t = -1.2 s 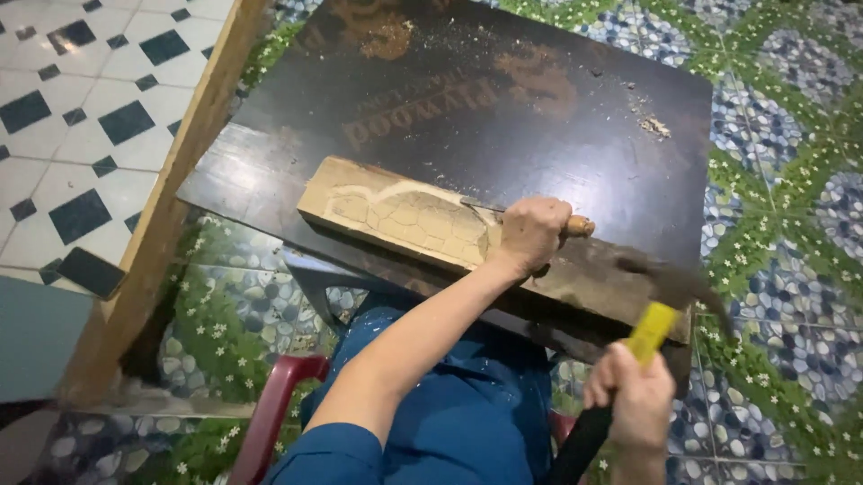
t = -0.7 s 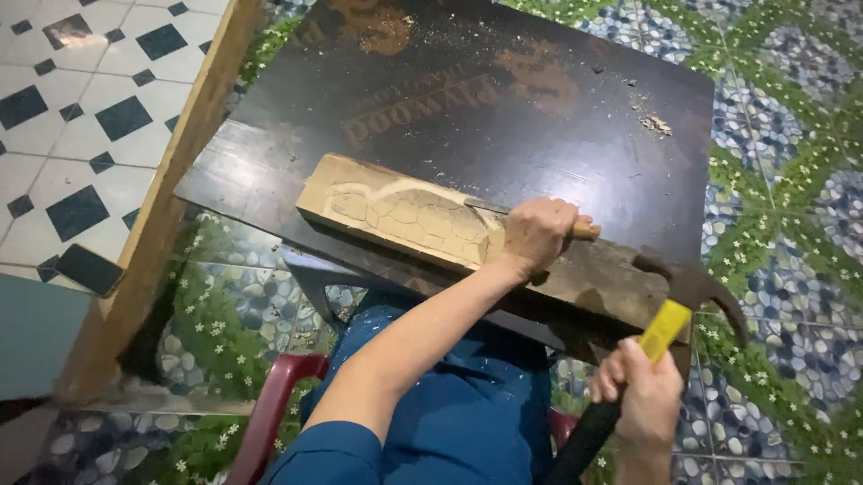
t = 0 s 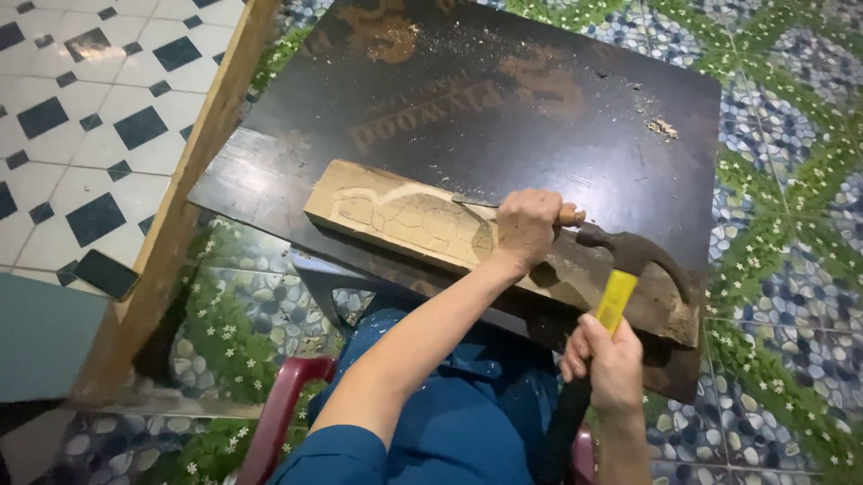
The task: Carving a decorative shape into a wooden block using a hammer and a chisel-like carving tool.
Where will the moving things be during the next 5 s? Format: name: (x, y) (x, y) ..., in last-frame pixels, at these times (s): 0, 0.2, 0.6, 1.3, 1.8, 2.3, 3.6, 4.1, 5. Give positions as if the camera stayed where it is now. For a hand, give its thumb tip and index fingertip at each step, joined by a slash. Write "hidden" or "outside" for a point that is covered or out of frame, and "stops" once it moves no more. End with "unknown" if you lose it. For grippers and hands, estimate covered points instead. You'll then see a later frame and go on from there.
claw hammer with yellow and black handle: (608, 317) (651, 337) (626, 326) (651, 332) (607, 310) (642, 326) (645, 320) (652, 329) (655, 323)
wooden-handled carving chisel: (520, 209) (536, 220) (533, 219) (532, 214) (520, 208) (530, 216) stops
left hand: (582, 205)/(550, 221) (596, 220)/(570, 229) (597, 224)/(565, 230) (589, 209)/(564, 221) (579, 198)/(555, 219) (583, 211)/(558, 230) (576, 204)/(552, 223) (593, 224)/(559, 227) (591, 220)/(555, 227)
right hand: (583, 317)/(584, 324) (622, 338)/(624, 346) (600, 329)/(599, 336) (618, 331)/(624, 343) (580, 310)/(585, 319) (613, 324)/(615, 333) (617, 317)/(621, 330) (625, 327)/(627, 340) (626, 321)/(634, 336)

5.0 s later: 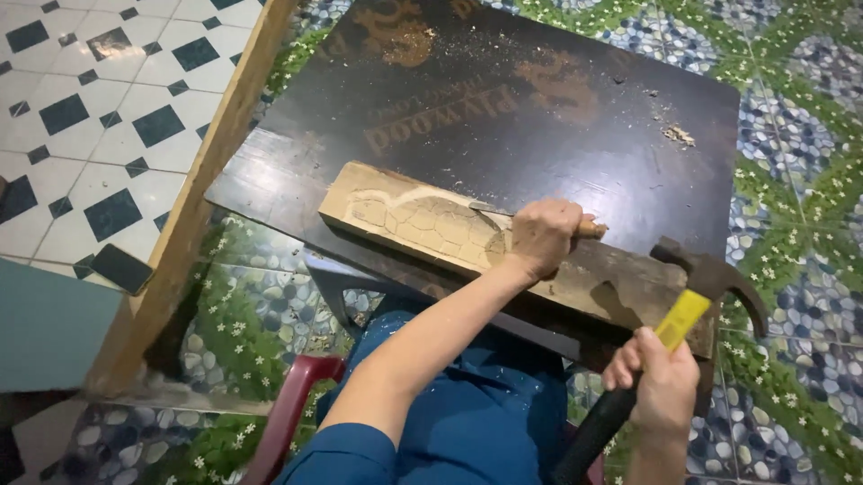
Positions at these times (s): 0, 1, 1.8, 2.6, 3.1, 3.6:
claw hammer with yellow and black handle: (670, 333) (617, 311) (616, 332) (613, 337) stops
wooden-handled carving chisel: (539, 220) (532, 212) (423, 223) (453, 261) (462, 239) (469, 197)
left hand: (606, 226)/(569, 233) (594, 229)/(562, 226) (447, 230)/(462, 201) (462, 263)/(481, 265) (498, 258)/(492, 250) (512, 206)/(502, 199)
right hand: (640, 330)/(648, 345) (592, 310)/(603, 337) (595, 328)/(596, 335) (595, 330)/(591, 333) stops

